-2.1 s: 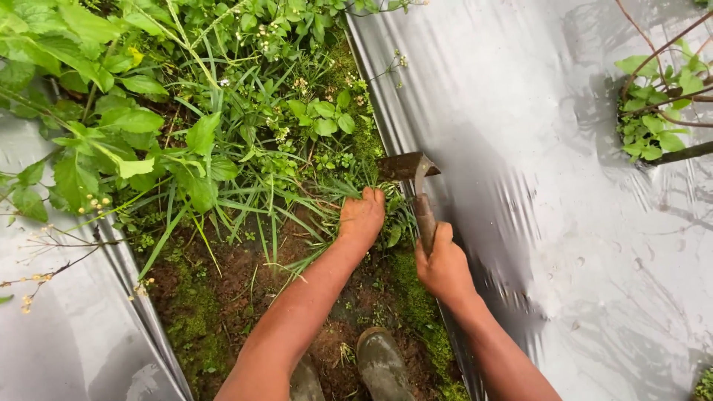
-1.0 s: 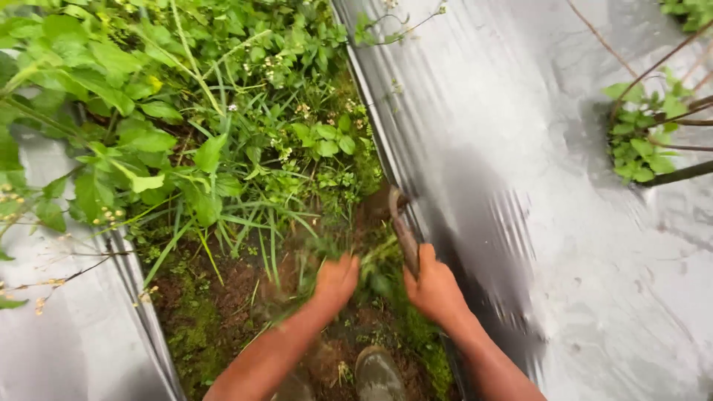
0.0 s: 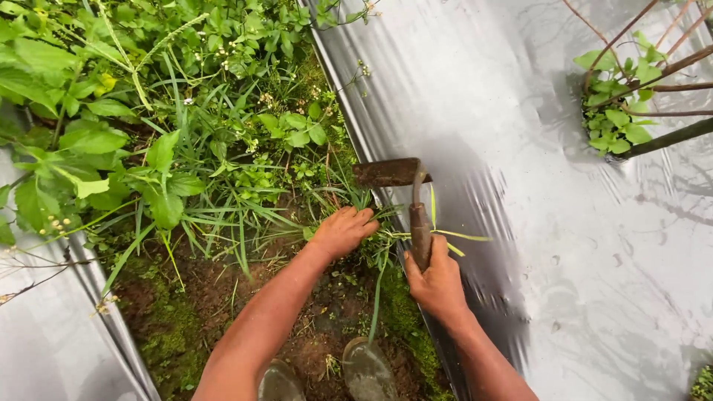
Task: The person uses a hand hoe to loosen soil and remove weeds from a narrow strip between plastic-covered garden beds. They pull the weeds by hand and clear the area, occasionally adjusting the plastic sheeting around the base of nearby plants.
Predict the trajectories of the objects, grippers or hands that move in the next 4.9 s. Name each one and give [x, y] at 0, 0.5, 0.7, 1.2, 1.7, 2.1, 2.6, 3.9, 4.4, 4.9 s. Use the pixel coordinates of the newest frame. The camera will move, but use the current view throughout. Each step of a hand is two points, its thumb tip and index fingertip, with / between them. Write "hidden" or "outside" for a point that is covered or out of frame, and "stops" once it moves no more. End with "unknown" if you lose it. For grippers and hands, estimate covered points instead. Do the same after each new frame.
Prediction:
hand hoe with wooden handle: [416, 194] [383, 219] [384, 220] [400, 225] [382, 259] stops
bunch of grass and leafy weeds: [362, 232] [351, 252] [326, 283] [322, 285] [280, 312] [276, 311] [281, 312] [288, 305] [292, 285] [354, 249]
left hand: [372, 227]/[373, 225] [345, 247]/[348, 250] [329, 287]/[334, 288] [332, 288]/[334, 287] [284, 322]/[281, 321] [288, 319]/[284, 317] [289, 314]/[287, 317] [293, 307]/[300, 287] [287, 291]/[286, 273] [349, 275]/[335, 267]
right hand: [407, 258]/[423, 246] [395, 269]/[404, 255] [390, 274]/[402, 260] [395, 278]/[406, 265] [376, 253]/[377, 235] [385, 237]/[385, 238] [368, 238]/[375, 236] [376, 207]/[377, 205] [369, 214]/[366, 215] [374, 363]/[375, 235]

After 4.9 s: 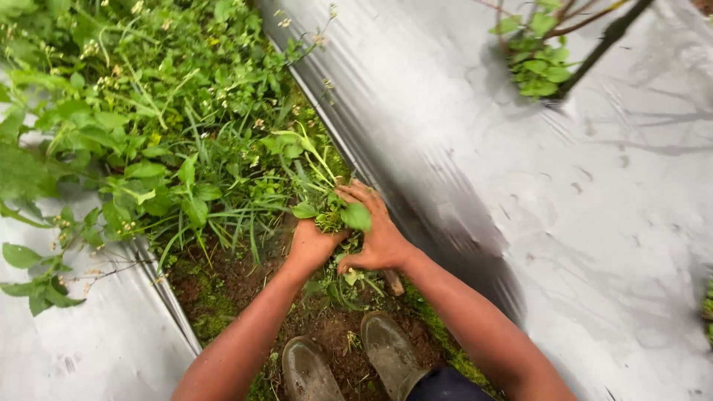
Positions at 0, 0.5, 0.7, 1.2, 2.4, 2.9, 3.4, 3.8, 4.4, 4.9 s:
bunch of grass and leafy weeds: [331, 214] [422, 231] [480, 248] [642, 385] hidden hidden hidden hidden hidden hidden
left hand: [341, 244]/[332, 242] [439, 257]/[431, 230] [523, 287]/[472, 247] outside/[627, 356] outside outside outside outside outside outside
right hand: [334, 274]/[333, 192] [406, 271]/[432, 205] [466, 294]/[504, 233] outside/[662, 374] outside outside outside outside outside outside

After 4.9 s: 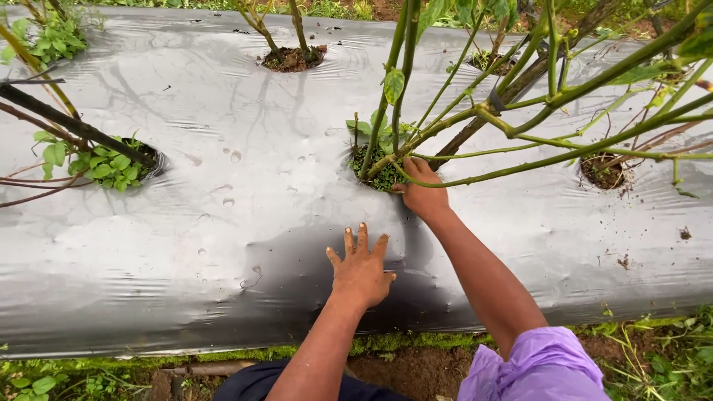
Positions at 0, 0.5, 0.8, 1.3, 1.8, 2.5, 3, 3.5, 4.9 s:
clump of small leafy weeds: [380, 154] [380, 154] [380, 154] [376, 143] [368, 147] [361, 143] [369, 140] [379, 143] [360, 152]
left hand: [391, 276]/[382, 239] [388, 277]/[377, 242] [392, 278]/[379, 243] [376, 283]/[361, 250] [374, 276]/[359, 243] [367, 280]/[350, 248] [372, 278]/[355, 245] [379, 282]/[363, 250] [379, 282]/[363, 252]
right hand: [399, 184]/[406, 161] [389, 177]/[400, 175] [377, 176]/[397, 182] [395, 149]/[387, 144] [382, 158]/[376, 152] [364, 155]/[348, 134] [377, 140]/[370, 138] [385, 151]/[379, 146] [375, 168]/[353, 149]

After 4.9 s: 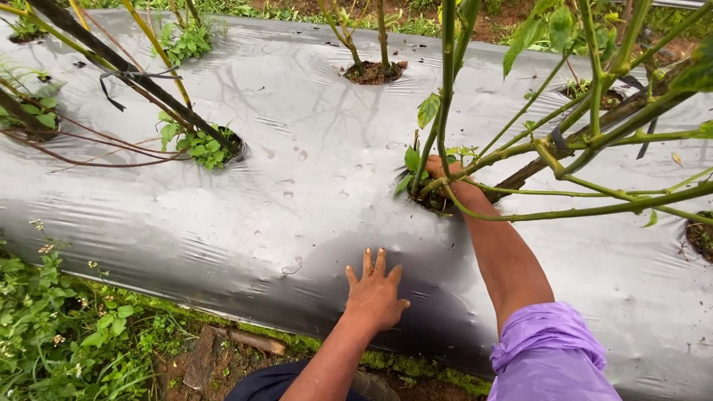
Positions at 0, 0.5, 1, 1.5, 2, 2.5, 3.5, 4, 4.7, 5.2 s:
clump of small leafy weeds: [421, 169] [427, 168] [432, 183] [437, 180] [455, 210] hidden hidden hidden hidden hidden
left hand: [406, 302]/[397, 269] [404, 302]/[396, 268] [404, 304]/[397, 270] [404, 305]/[396, 271] [405, 307]/[396, 273] [404, 325]/[398, 292] [402, 324]/[397, 291] [369, 334]/[359, 316] [203, 387]/[191, 358] outside
right hand: [434, 188]/[414, 165] [444, 160]/[440, 165] [451, 187]/[457, 195] [447, 165]/[450, 189] [472, 219]/[472, 212] outside [445, 245]/[444, 241] [407, 300]/[390, 298] [334, 328]/[333, 312] [255, 363]/[246, 341]

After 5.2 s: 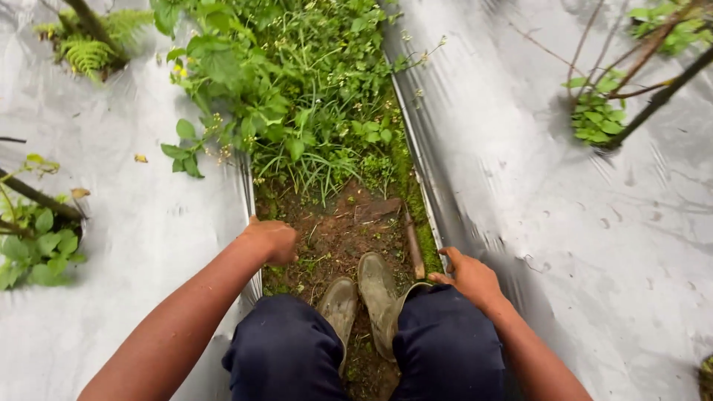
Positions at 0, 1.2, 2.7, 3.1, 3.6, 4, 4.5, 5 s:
hand hoe with wooden handle: [408, 222] [402, 214] [430, 193] [435, 183] [426, 168] [420, 160] [397, 150] [385, 158]
left hand: [298, 257]/[291, 250] [366, 198]/[376, 195] [370, 192]/[372, 175] [387, 180]/[385, 174] [359, 198]/[353, 186] [373, 186]/[369, 175] [338, 208]/[337, 215] [326, 212]/[325, 216]
right hand: [436, 274]/[442, 255] [394, 246]/[400, 246] [417, 233]/[431, 226] [417, 222]/[431, 218] [412, 207]/[424, 200] [409, 198]/[421, 191] [393, 181]/[402, 178] [377, 175]/[380, 183]

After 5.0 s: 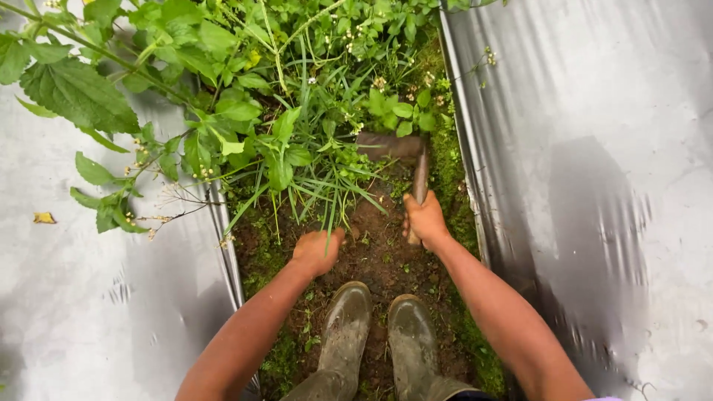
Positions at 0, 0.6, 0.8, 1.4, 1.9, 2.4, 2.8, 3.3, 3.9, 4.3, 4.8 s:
hand hoe with wooden handle: [420, 165] [411, 215] [411, 206] [424, 180] [423, 194] [403, 185] [391, 189] [378, 203] [415, 219] [427, 198] [434, 212]
left hand: [334, 244]/[334, 246] [351, 238]/[348, 232] [379, 261]/[383, 226] [329, 243]/[332, 239] [331, 242]/[331, 237] [325, 235]/[332, 220] [320, 222]/[334, 195] [319, 235]/[320, 236] [338, 246]/[372, 210] [347, 250]/[349, 248] [375, 250]/[372, 248]
right hand: [407, 195]/[411, 201] [409, 260]/[413, 260] [408, 247]/[412, 247] [404, 212]/[411, 215] [399, 224]/[405, 227] [389, 211]/[398, 212] [385, 226]/[394, 228] [376, 243]/[385, 242] [406, 270]/[416, 255] [412, 238]/[419, 238] [418, 254]/[426, 252]

